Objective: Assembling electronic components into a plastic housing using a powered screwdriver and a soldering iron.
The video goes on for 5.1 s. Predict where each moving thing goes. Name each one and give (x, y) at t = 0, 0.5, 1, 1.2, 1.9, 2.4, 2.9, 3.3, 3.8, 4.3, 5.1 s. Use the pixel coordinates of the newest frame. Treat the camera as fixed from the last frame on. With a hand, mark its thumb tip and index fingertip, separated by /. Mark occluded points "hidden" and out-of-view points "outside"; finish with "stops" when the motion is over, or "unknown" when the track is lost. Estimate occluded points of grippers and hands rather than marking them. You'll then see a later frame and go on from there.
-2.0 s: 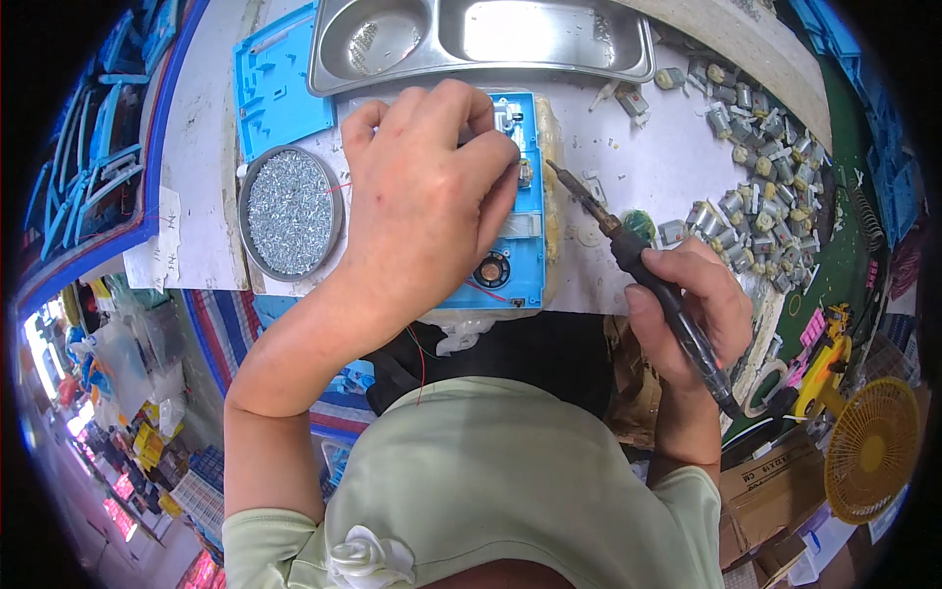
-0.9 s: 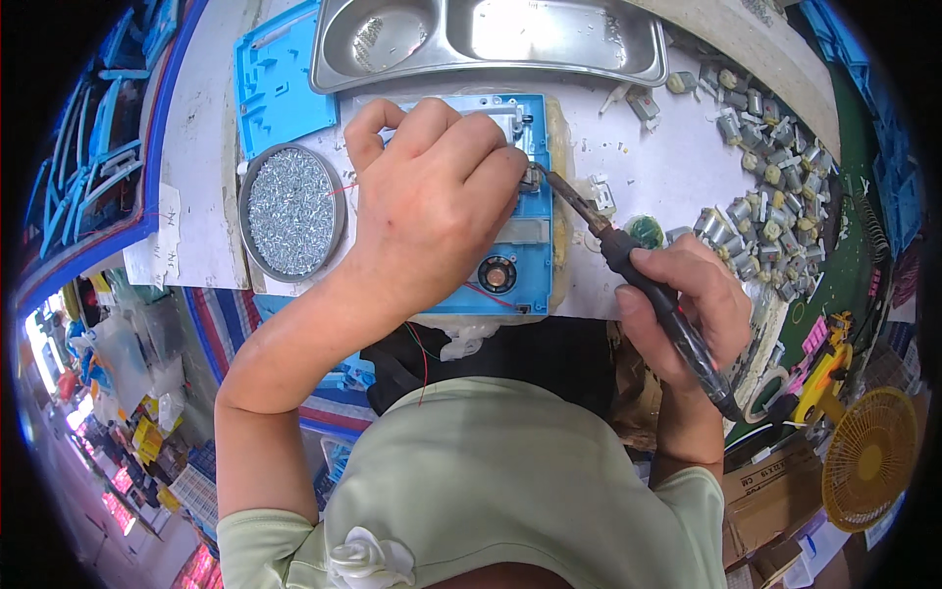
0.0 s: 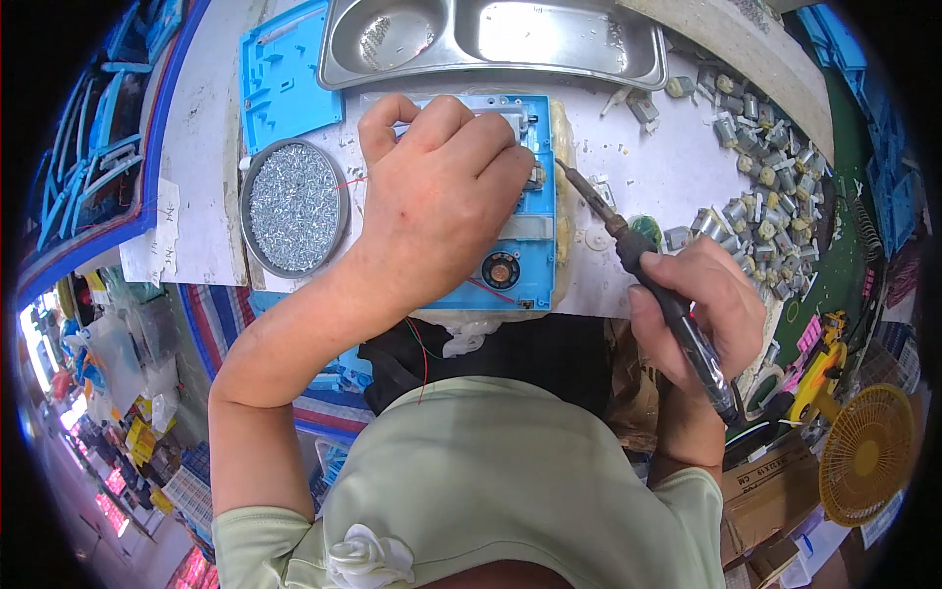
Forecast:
black soldering iron: (655, 280) (639, 278) (653, 281) (653, 281) (660, 279) (664, 262) (531, 126) (526, 117) (632, 163) (587, 257) (597, 250)
red and purple wire pair: hidden hidden hidden hidden hidden (414, 160) (426, 163) (436, 165) (449, 169) (466, 149) (460, 157)
left hand: (502, 175)/(520, 162) (500, 176)/(517, 167) (503, 177)/(517, 167) (504, 173)/(518, 165) (503, 175)/(522, 160) (381, 185)/(385, 161) (458, 158)/(454, 143) (461, 166)/(456, 153) (457, 171)/(449, 164) stops
right hand: (630, 287)/(653, 256) (615, 279)/(636, 253) (627, 279)/(649, 251) (627, 279)/(649, 251) (631, 273)/(657, 248) (633, 266)/(664, 231) (488, 165)/(492, 69) (485, 145)/(482, 65) (591, 187)/(627, 138) (564, 257)/(575, 240) (573, 256)/(578, 237)

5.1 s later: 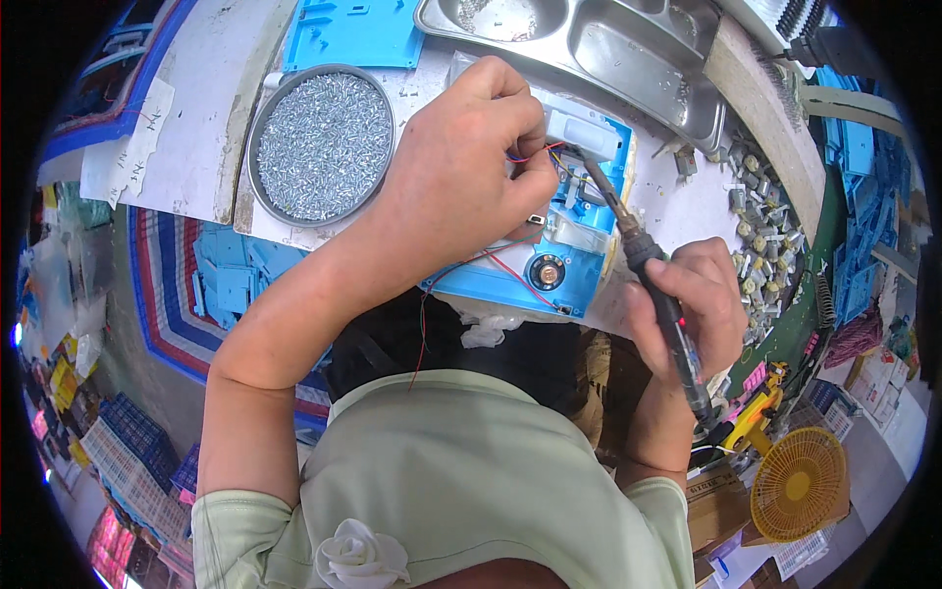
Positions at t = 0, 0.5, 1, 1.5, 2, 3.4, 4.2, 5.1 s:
black soldering iron: (655, 277) (678, 265) (638, 147) (609, 139) (705, 189) (652, 271) (673, 283) (663, 223)
red and purple wire pair: (539, 152) (538, 150) (533, 153) (532, 154) (536, 151) (537, 150) (535, 149) (521, 141)
left hand: (533, 158)/(521, 148) (532, 156)/(520, 147) (525, 161)/(515, 148) (529, 159)/(518, 149) (532, 156)/(522, 143) (530, 151)/(522, 145) (530, 151)/(523, 142) (568, 213)/(566, 202)
right hand: (622, 275)/(652, 263) (643, 268)/(687, 234) (585, 160)/(607, 83) (571, 152)/(569, 75) (645, 182)/(688, 126) (620, 252)/(630, 224) (642, 272)/(663, 247) (601, 234)/(656, 167)

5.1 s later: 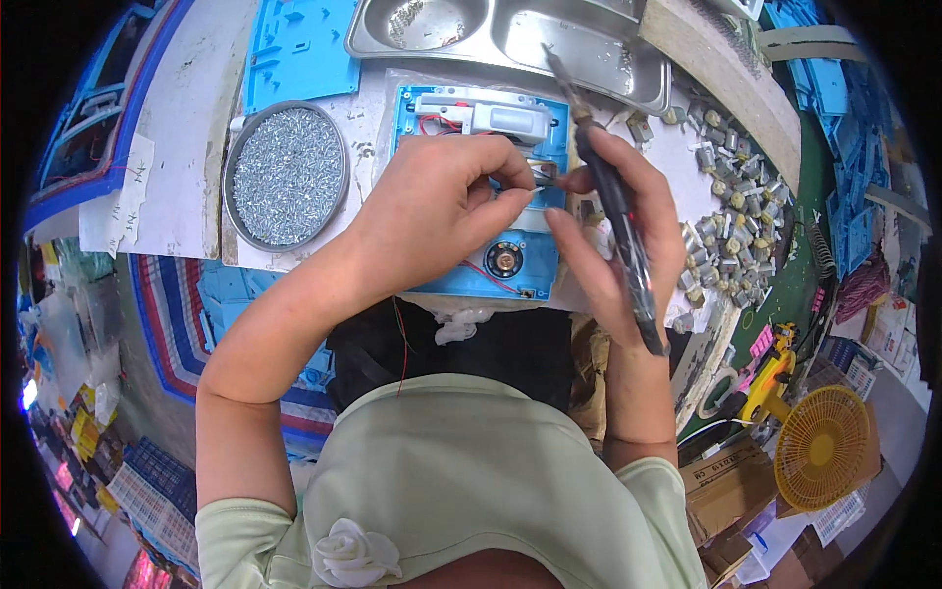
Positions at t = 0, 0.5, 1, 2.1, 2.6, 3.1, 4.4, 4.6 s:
black soldering iron: (611, 191) (603, 184) (661, 312) (629, 300) (647, 311) (631, 316) (659, 325) (740, 350)
left hand: (518, 200)/(514, 189) (511, 199)/(507, 192) (491, 234)/(499, 221) (492, 236)/(498, 223) (491, 239)/(500, 227) (491, 243)/(497, 231) (450, 246)/(489, 231) (447, 245)/(483, 225)
right hand: (553, 215)/(590, 136) (551, 196)/(585, 128) (642, 321)/(659, 281) (608, 293)/(605, 262) (632, 311)/(635, 274) (607, 314)/(607, 285) (643, 329)/(660, 271) (735, 349)/(764, 309)

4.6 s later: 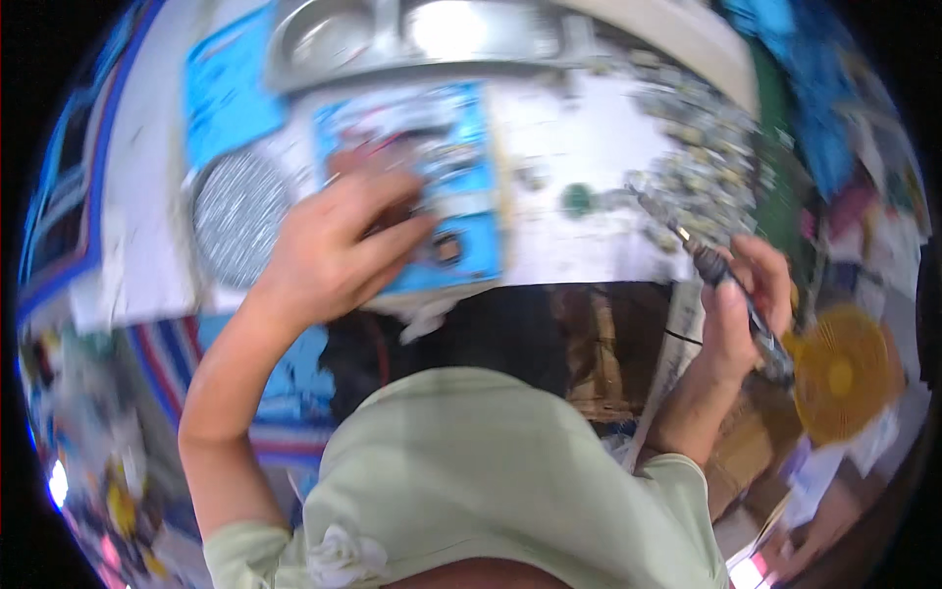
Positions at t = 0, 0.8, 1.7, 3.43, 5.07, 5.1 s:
left hand: (397, 248)/(422, 220) (380, 235)/(400, 213) (423, 187)/(436, 157) (444, 197)/(457, 154) (427, 221)/(430, 164) (427, 222)/(430, 165)
right hand: (718, 285)/(741, 235) (656, 206)/(664, 183) (477, 151)/(509, 145) (490, 146)/(513, 146) outside outside

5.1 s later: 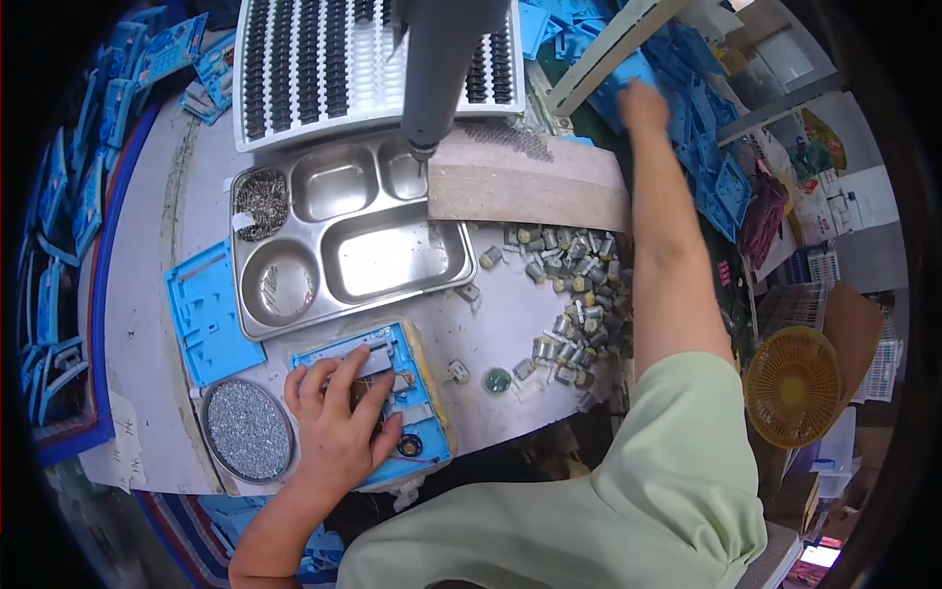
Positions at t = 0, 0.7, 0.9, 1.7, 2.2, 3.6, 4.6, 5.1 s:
blue plastic housing cover: (630, 77) (328, 397) (317, 397) (367, 410) (367, 408) (359, 418) stops
left hand: (391, 419)/(384, 380) (357, 424)/(363, 373) (315, 419)/(329, 370) (359, 431)/(309, 378) (360, 450)/(310, 389) (249, 433)/(243, 433) (296, 384)/(288, 390) (319, 372)/(297, 371)
right hand: (622, 90)/(627, 87) (414, 415)/(378, 381) (419, 408)/(410, 310) (437, 426)/(427, 366) (441, 424)/(416, 370) (273, 401)/(273, 396) (405, 303)/(402, 296) (376, 301)/(376, 286)

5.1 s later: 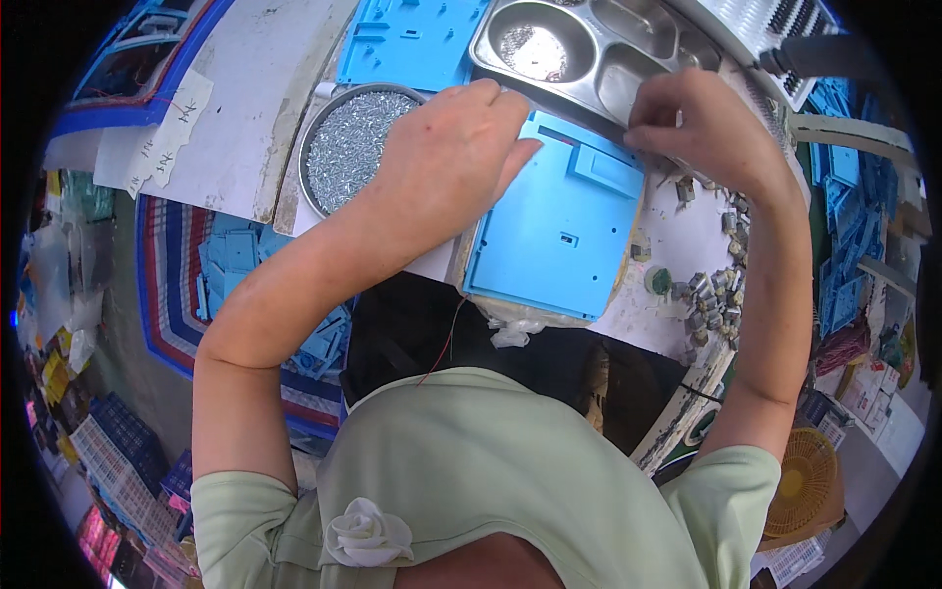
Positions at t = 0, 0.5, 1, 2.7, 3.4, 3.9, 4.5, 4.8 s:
gray powered screwdriver: (827, 56) (827, 56) hidden hidden (764, 373) (769, 381) (724, 427) (736, 388)
left hand: (528, 148)/(506, 130) (365, 188)/(355, 183) (374, 163)/(364, 161) (412, 194)/(412, 185) (534, 299)/(538, 279) (371, 137)/(365, 129) (534, 262)/(534, 254) (539, 263)/(540, 252)
right hand: (635, 133)/(638, 122) (421, 142)/(428, 133) (628, 212)/(637, 204) unknown

